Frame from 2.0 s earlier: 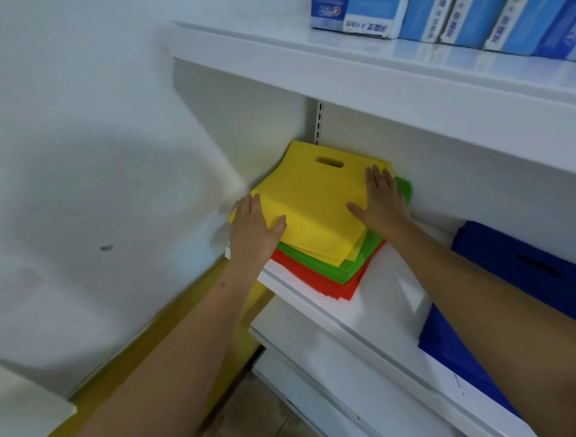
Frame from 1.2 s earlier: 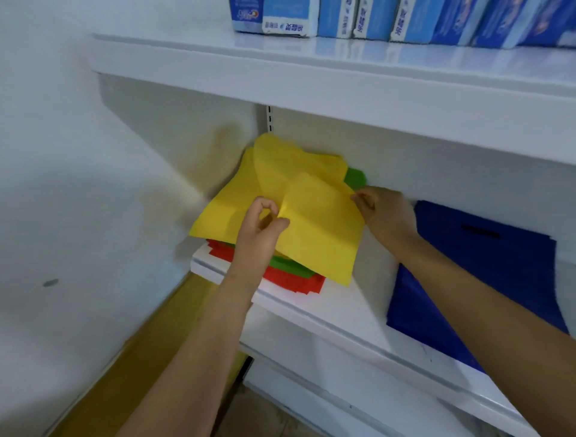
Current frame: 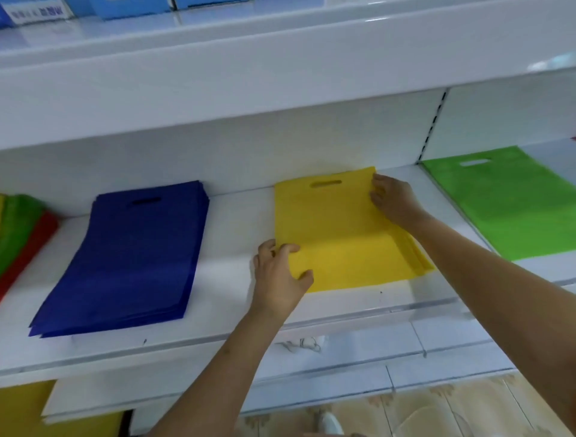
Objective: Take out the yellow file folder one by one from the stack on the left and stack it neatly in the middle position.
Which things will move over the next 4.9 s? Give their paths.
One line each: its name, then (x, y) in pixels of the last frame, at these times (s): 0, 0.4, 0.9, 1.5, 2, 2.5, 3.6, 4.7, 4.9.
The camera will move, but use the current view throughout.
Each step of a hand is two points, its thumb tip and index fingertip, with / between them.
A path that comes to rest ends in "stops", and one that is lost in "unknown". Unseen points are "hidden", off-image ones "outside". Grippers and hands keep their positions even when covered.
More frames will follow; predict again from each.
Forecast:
yellow file folder bag: (340, 230) (348, 228) (329, 233) hidden hidden hidden hidden hidden hidden
yellow file folder bag: outside outside outside outside outside outside (325, 231) (346, 216) (346, 216)
left hand: (310, 270)/(298, 248) (340, 285)/(315, 238) (234, 238)/(219, 214) outside outside outside (277, 276)/(260, 244) (295, 267)/(269, 226) (193, 261)/(164, 229)
right hand: (371, 193)/(374, 180) (366, 189)/(373, 179) (240, 172)/(250, 156) outside outside outside (352, 192)/(350, 184) (292, 189)/(302, 158) (195, 189)/(201, 154)

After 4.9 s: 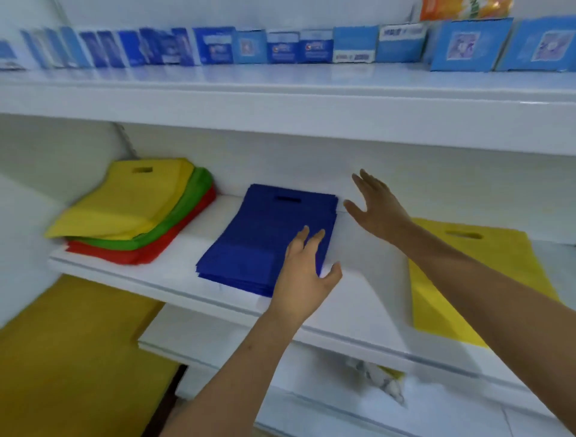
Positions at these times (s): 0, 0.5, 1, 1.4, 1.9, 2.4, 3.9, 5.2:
yellow file folder bag: (126, 198) (126, 198) (126, 198) (114, 202) (189, 194) (414, 243) (462, 263) hidden
yellow file folder bag: hidden hidden hidden hidden (154, 199) (154, 199) (154, 199) (135, 209)
left hand: (340, 260)/(322, 225) (115, 236)/(99, 219) (82, 222)/(57, 217) (80, 222)/(81, 214) (151, 200)/(150, 196) (370, 252)/(365, 241) (308, 245)/(288, 219) (83, 217)/(84, 206)
right hand: (346, 201)/(357, 173) (165, 195)/(174, 170) (149, 199)/(168, 170) (149, 188)/(155, 195) (248, 172)/(246, 182) (491, 226)/(483, 223) (310, 200)/(320, 182) (156, 182)/(162, 187)

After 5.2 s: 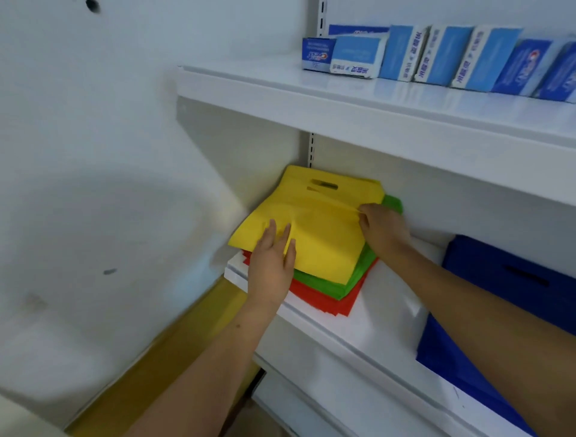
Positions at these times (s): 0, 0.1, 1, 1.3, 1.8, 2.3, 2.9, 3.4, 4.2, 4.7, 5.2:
yellow file folder bag: (311, 227) (323, 230) outside outside outside outside outside outside outside hidden hidden
yellow file folder bag: hidden hidden (433, 228) (433, 228) (433, 228) (433, 228) (433, 228) (306, 224) outside outside outside
left hand: (293, 240)/(289, 224) (308, 237)/(305, 213) outside outside outside outside (281, 240)/(256, 221) (279, 241)/(278, 232) outside outside outside
right hand: (363, 212)/(362, 216) (384, 210)/(385, 216) outside outside outside outside (342, 221)/(362, 191) (350, 214)/(350, 219) outside outside outside

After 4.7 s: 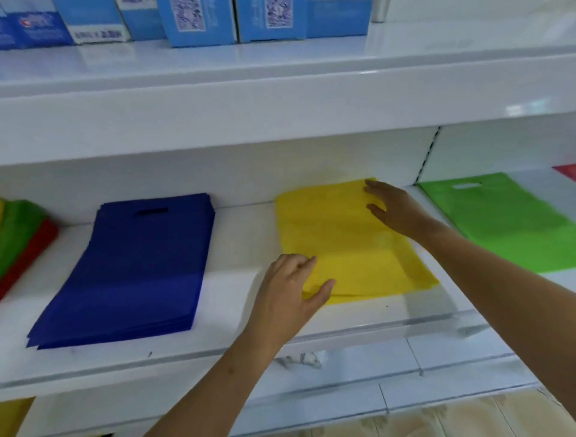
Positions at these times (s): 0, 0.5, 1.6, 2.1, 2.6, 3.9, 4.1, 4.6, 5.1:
yellow file folder bag: outside outside outside outside outside (346, 243) (348, 243) (347, 232) (347, 232)
left hand: (330, 275)/(313, 257) (341, 301)/(322, 261) outside outside outside (347, 301)/(316, 255) (350, 300)/(316, 251) (253, 267)/(222, 235) outside
right hand: (369, 207)/(367, 189) (367, 212)/(376, 203) outside outside outside/(7, 229) (371, 206)/(382, 193) (372, 210)/(379, 203) (255, 191)/(268, 169) outside

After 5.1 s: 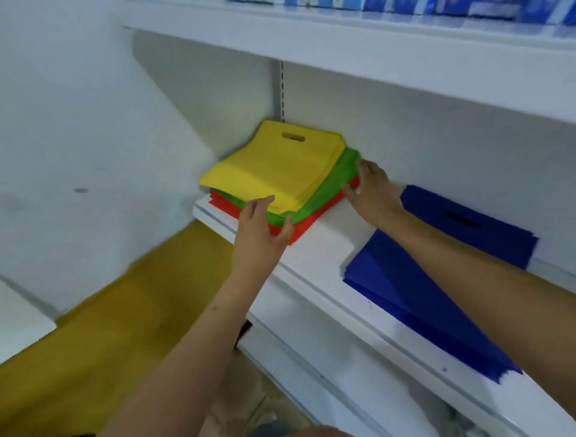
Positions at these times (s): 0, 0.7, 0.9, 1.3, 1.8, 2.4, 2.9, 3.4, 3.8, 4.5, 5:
yellow file folder bag: (277, 167) (272, 171) (269, 172) (372, 190) outside outside outside stops
yellow file folder bag: hidden hidden hidden (276, 166) (276, 166) (276, 166) (276, 166) (276, 166) (276, 166) (281, 175) (446, 219)
left hand: (289, 218)/(272, 197) (240, 184)/(237, 174) (242, 184)/(244, 179) (340, 196)/(346, 177) outside outside outside (343, 218)/(332, 195) (236, 184)/(214, 168) (242, 184)/(246, 173) (421, 240)/(433, 209)
right hand: (345, 183)/(360, 160) (298, 169)/(304, 173) (313, 168)/(310, 177) (448, 182)/(438, 193) outside outside outside (392, 189)/(407, 166) (299, 168)/(319, 139) (316, 145)/(322, 157) (535, 214)/(544, 241)

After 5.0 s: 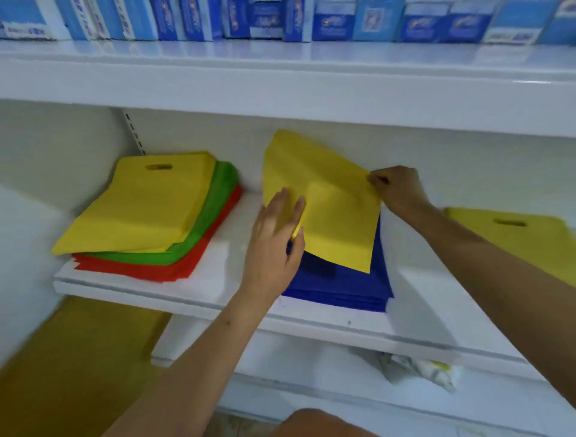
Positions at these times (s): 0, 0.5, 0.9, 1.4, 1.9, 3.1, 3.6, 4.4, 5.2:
yellow file folder bag: (322, 200) (517, 268) (528, 275) (455, 222) (455, 222) (455, 222) (455, 222) hidden hidden
yellow file folder bag: (144, 205) (144, 205) (144, 205) (144, 205) (144, 205) (193, 194) (553, 257) outside outside
left hand: (301, 227)/(302, 199) (533, 307)/(520, 268) (552, 335)/(526, 288) (552, 311)/(506, 255) (229, 237)/(218, 221) (199, 218)/(196, 197) (510, 289)/(508, 259) (570, 340)/(520, 277) (385, 256)/(360, 234)
right hand: (373, 177)/(385, 195) outside/(575, 243) (574, 249)/outside (515, 234)/(534, 214) (273, 195)/(276, 174) (261, 185)/(255, 197) (535, 248)/(526, 231) outside (386, 200)/(390, 179)

